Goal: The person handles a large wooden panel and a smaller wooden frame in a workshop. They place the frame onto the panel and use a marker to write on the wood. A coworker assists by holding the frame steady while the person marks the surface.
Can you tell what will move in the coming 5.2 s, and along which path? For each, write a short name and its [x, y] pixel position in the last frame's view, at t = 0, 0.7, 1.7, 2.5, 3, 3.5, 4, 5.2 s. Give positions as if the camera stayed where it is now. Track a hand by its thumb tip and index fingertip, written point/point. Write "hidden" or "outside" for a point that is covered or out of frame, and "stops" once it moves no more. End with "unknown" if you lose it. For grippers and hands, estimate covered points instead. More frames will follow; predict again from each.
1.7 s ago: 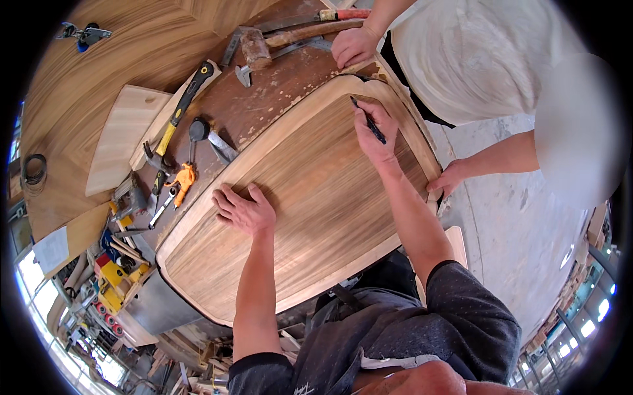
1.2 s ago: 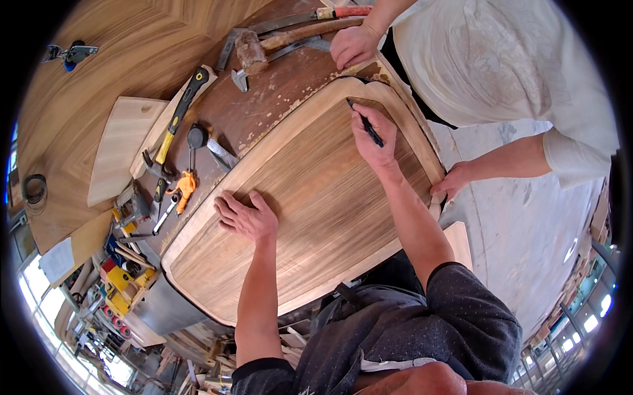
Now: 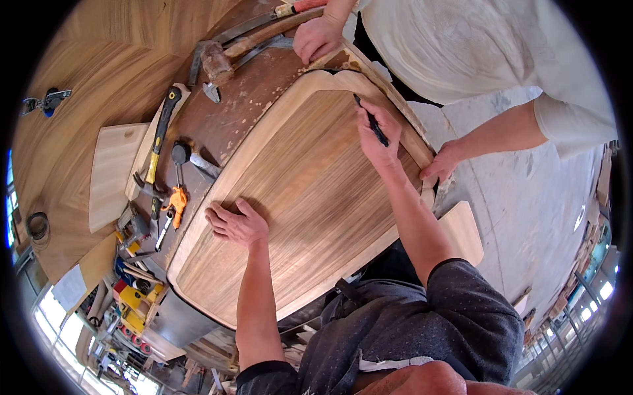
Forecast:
black marker pen: [373, 121] [369, 121] [419, 223] [423, 198] [422, 198] [317, 251] [196, 273] [246, 317]
left hand: [239, 198]/[211, 203] [236, 198]/[209, 203] [227, 189]/[202, 195] [228, 189]/[202, 195] [238, 187]/[215, 191] [248, 244]/[222, 236] [199, 303]/[193, 308] [196, 303]/[191, 307]
right hand: [359, 111]/[361, 104] [356, 111]/[359, 103] [415, 209]/[417, 204] [417, 185]/[420, 179] [414, 186]/[414, 176] [302, 246]/[298, 237] [189, 274]/[186, 270] [240, 317]/[239, 316]

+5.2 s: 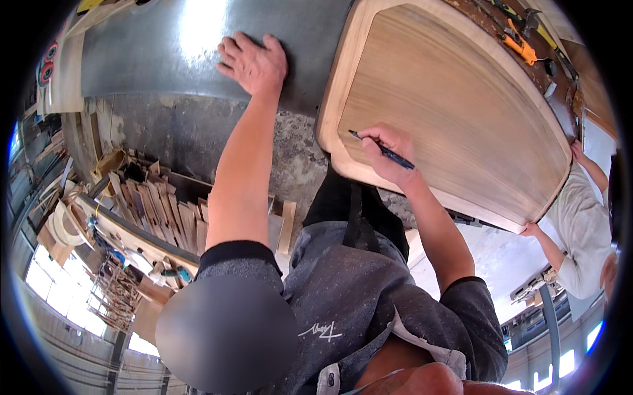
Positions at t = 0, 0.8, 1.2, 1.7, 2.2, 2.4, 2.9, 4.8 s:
black marker pen: [386, 151] [385, 172] [380, 193] [400, 203] [406, 243] [370, 273] [285, 312] [196, 304]
small wooden template frame with handwriting: hidden hidden hidden hidden hidden hidden [244, 351] [217, 330]
left hand: [268, 37]/[237, 33] [267, 33]/[239, 31] [272, 32]/[239, 31] [258, 32]/[234, 34] [305, 18]/[292, 2] [404, 71]/[412, 46] [430, 190]/[439, 189] [343, 266]/[343, 266]
right hand: [365, 138]/[364, 135] [366, 160]/[363, 158] [353, 189]/[353, 190] [389, 200]/[389, 201] [412, 242]/[413, 237] [374, 275]/[372, 275] [289, 318]/[283, 316] [201, 312]/[197, 308]

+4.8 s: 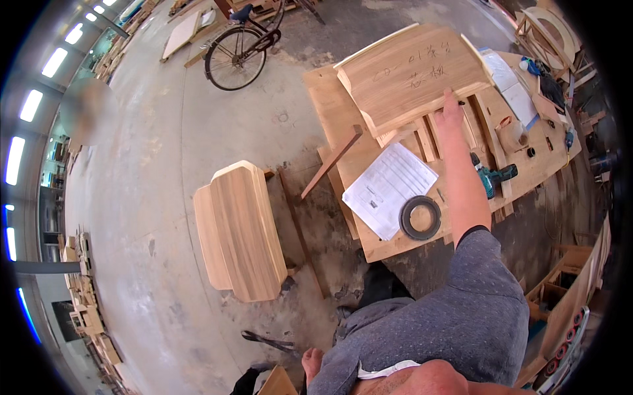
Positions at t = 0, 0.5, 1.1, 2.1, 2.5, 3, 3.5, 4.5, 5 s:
black marker pen: [458, 104] [371, 137] [211, 353] [209, 394] outside [209, 391] outside outside outside
small wooden template frame with handwriting: [413, 78] [250, 173] outside outside outside outside outside outside outside
left hand: [316, 349]/[318, 354] [246, 342]/[237, 336] outside outside outside outside outside outside outside
right hand: [446, 88]/[449, 85] [332, 135]/[325, 116] [210, 362]/[210, 354] outside outside outside/[219, 394] outside outside outside

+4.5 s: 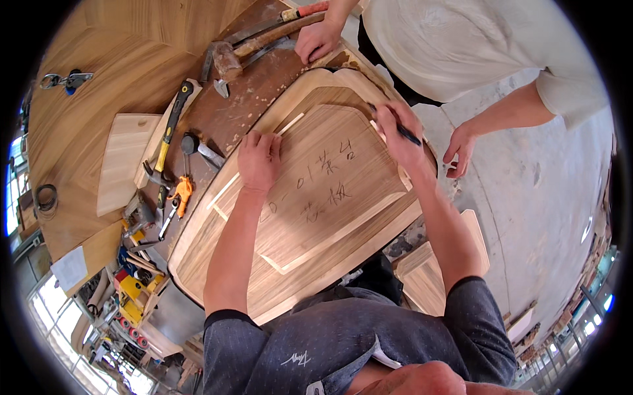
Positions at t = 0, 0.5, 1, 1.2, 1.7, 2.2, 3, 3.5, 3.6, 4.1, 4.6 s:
black marker pen: [400, 127] [381, 109] [346, 104] [346, 104] [433, 227] [422, 199] [443, 253] [344, 239] stops
left hand: [277, 138]/[274, 138] [280, 141]/[275, 141] [280, 142]/[276, 141] [278, 141]/[275, 140] [272, 137]/[267, 138] [217, 197]/[201, 187] [223, 229]/[204, 228] stops
right hand: [380, 111]/[376, 110] [365, 101]/[363, 95] [331, 101]/[330, 93] [332, 103]/[332, 94] [425, 209]/[428, 206] [419, 190]/[422, 185] [435, 236]/[437, 232] [338, 245]/[338, 239] stops

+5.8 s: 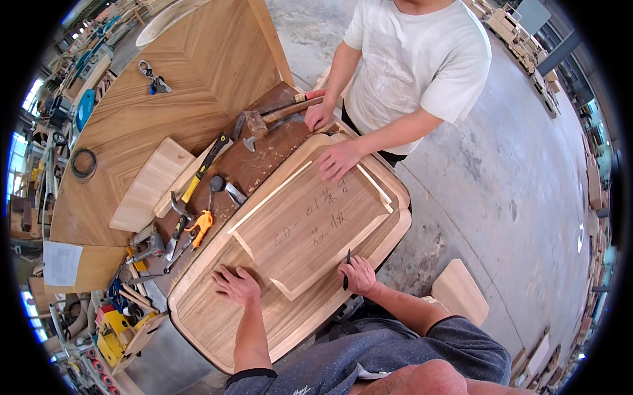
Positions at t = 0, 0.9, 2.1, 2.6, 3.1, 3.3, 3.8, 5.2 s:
black marker pen: [347, 270] [351, 269] [343, 143] [341, 148] [365, 149] [364, 150] [370, 183] [403, 249]
right hand: [343, 274]/[342, 270] [343, 273]/[344, 268] [331, 142]/[332, 145] [333, 146]/[331, 148] [356, 145]/[352, 148] [355, 146]/[352, 148] [364, 176]/[360, 175] [399, 240]/[396, 239]

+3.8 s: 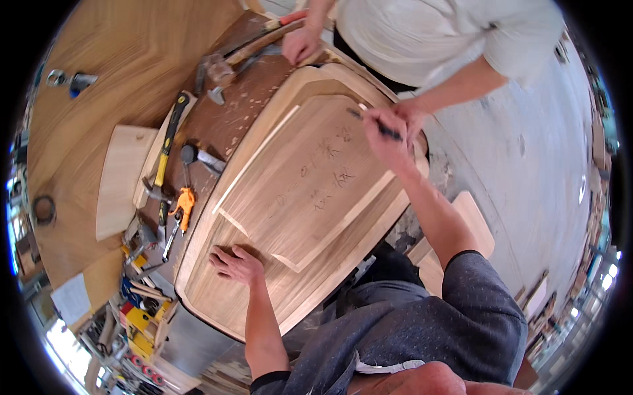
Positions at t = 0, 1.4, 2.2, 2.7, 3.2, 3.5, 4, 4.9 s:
black marker pen: [378, 125] [418, 199] [329, 279] [298, 277] [298, 278] [299, 276] [248, 260] [212, 249]
left hand: [232, 246]/[213, 248] [226, 241]/[208, 243] [276, 313]/[252, 318] [275, 326]/[273, 319] [278, 323]/[274, 318] [279, 318]/[274, 315] [237, 336]/[226, 338] [147, 270]/[143, 266]
right hand: [370, 119]/[365, 118] [414, 193]/[411, 191] [315, 289]/[311, 286] [296, 286]/[284, 285] [295, 287]/[283, 286] [295, 286]/[283, 284] [253, 276]/[233, 265] [247, 279]/[235, 261]

